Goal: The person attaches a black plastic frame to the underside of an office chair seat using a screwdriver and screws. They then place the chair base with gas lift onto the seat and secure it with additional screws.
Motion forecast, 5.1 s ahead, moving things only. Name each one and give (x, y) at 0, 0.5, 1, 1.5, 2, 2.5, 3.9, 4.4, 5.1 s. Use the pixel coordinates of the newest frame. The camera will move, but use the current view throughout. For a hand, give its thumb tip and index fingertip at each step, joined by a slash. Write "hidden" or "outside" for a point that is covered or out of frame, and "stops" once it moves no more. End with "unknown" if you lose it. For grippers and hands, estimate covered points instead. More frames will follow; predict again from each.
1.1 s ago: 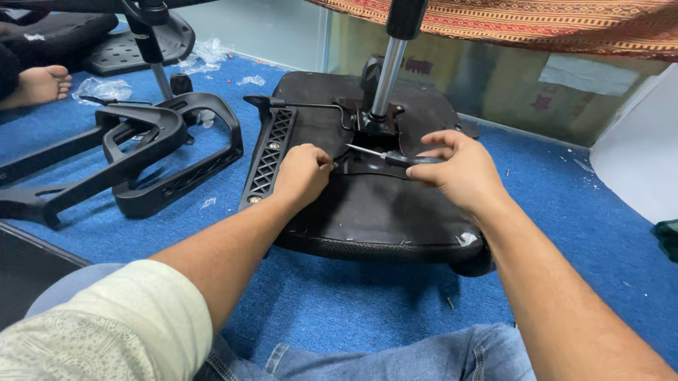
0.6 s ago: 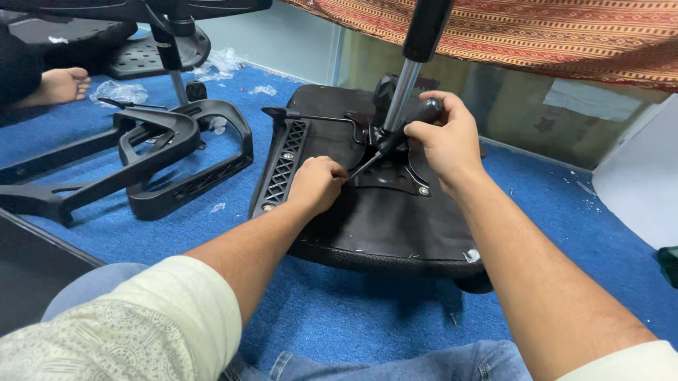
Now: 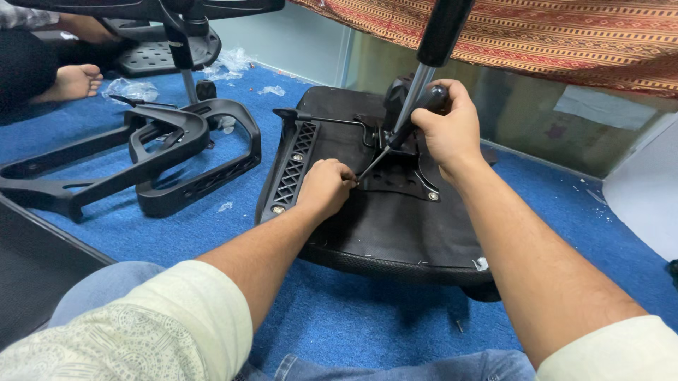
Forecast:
black-handled screwdriver: (398, 138) (376, 135) (377, 135) (369, 137) (374, 134) (380, 136) (375, 136) (384, 136) (376, 138)
right hand: (414, 117)/(426, 91) (382, 120)/(385, 95) (376, 116)/(399, 89) (370, 103)/(386, 103) (368, 92)/(396, 92) (386, 118)/(397, 109) (382, 132)/(387, 104) (397, 130)/(394, 105) (386, 129)/(387, 106)

